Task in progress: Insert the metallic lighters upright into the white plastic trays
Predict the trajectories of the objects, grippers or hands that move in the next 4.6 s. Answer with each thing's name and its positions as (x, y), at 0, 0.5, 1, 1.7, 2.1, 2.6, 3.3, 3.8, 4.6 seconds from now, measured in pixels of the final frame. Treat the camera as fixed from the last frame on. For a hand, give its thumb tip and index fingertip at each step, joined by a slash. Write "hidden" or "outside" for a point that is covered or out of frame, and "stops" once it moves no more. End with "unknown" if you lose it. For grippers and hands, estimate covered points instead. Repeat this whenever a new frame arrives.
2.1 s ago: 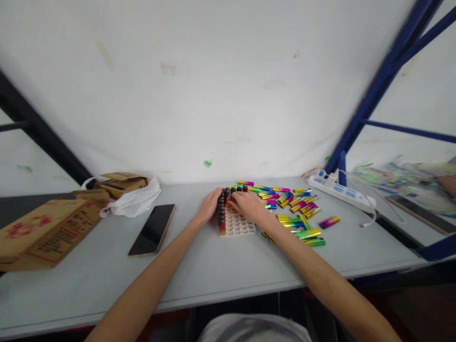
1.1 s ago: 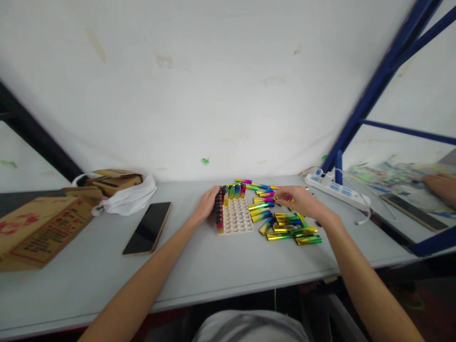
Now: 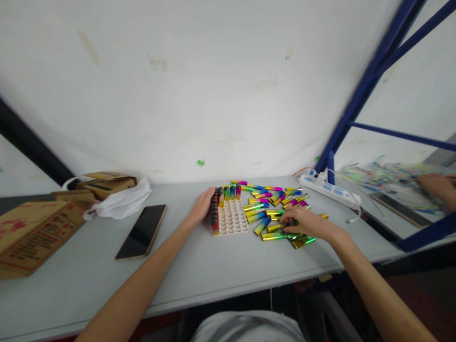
gold iridescent lighter: (279, 220) (272, 201) (236, 197) (235, 204) (235, 204) (236, 204) (225, 206) (222, 202) (221, 203)
right hand: (283, 228)/(282, 227) (271, 194)/(268, 195) (232, 185)/(238, 197) (231, 197)/(238, 208) (229, 196)/(238, 209) (234, 201)/(240, 209) (225, 201)/(230, 207) (221, 205)/(223, 203) (290, 190)/(290, 193)

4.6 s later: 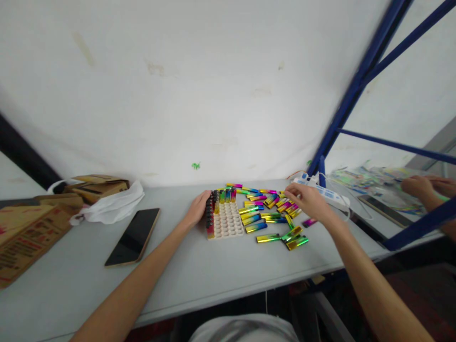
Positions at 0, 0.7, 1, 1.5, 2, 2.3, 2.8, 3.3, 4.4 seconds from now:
gold iridescent lighter: hidden (295, 212) (294, 211) (296, 211) (275, 190) (229, 194) (228, 202) (229, 201) (218, 207)
right hand: (284, 193)/(284, 196) (306, 204)/(302, 203) (302, 210)/(297, 209) (302, 212)/(299, 212) (278, 182)/(275, 186) (228, 185)/(224, 190) (228, 193)/(232, 210) (231, 191)/(232, 209) (223, 197)/(223, 203)

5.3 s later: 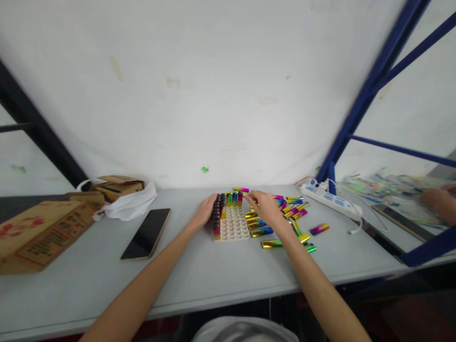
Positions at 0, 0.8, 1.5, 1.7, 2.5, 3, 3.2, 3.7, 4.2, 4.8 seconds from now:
gold iridescent lighter: (301, 207) (300, 207) (290, 189) (256, 188) (246, 201) (240, 208) stops
right hand: (247, 197)/(248, 201) (307, 208)/(302, 207) (292, 184)/(289, 186) (256, 181)/(253, 183) unknown

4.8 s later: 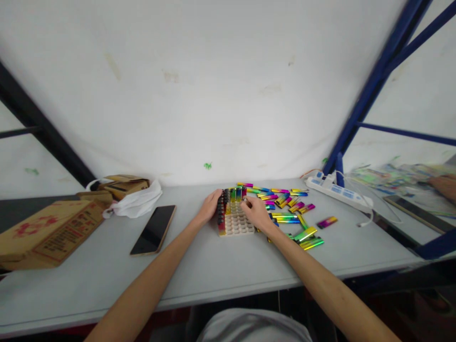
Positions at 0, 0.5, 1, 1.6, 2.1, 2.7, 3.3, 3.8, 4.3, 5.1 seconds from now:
gold iridescent lighter: (244, 202) (236, 209) (231, 211) stops
gold iridescent lighter: hidden hidden hidden hidden (304, 190) (295, 187) (244, 199) (245, 206) (244, 205) (242, 203)
right hand: (241, 203)/(248, 209) (234, 202)/(240, 210) (230, 208)/(234, 213) (231, 210)/(236, 211) (308, 188)/(302, 188) (298, 181)/(298, 180) (240, 193)/(243, 202) (244, 207)/(250, 213) (239, 202)/(250, 212) (238, 202)/(244, 210)

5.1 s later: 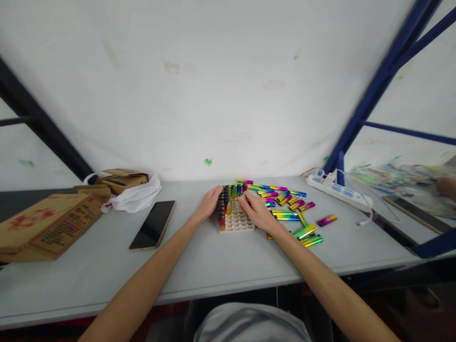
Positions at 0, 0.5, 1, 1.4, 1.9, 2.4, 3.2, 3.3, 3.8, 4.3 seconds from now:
gold iridescent lighter: (242, 199) (233, 210) (229, 212) stops
gold iridescent lighter: (294, 199) (294, 199) (294, 199) (294, 199) (296, 196) (282, 175) (246, 202) stops
right hand: (239, 199)/(244, 207) (233, 207)/(239, 214) (235, 209)/(240, 210) (299, 192)/(295, 192) (300, 197)/(300, 195) (282, 167)/(279, 169) (245, 195)/(247, 208) (245, 196)/(247, 208) (246, 189)/(248, 208) (246, 191)/(248, 208)

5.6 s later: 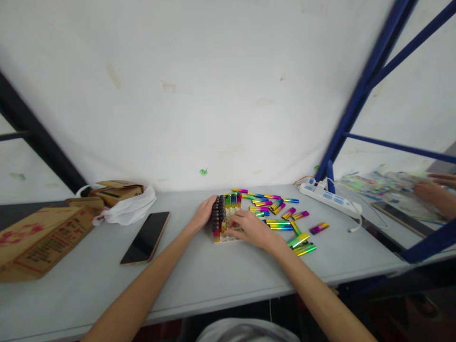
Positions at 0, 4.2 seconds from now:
right hand: (224, 236)/(231, 231) (299, 243)/(293, 238)

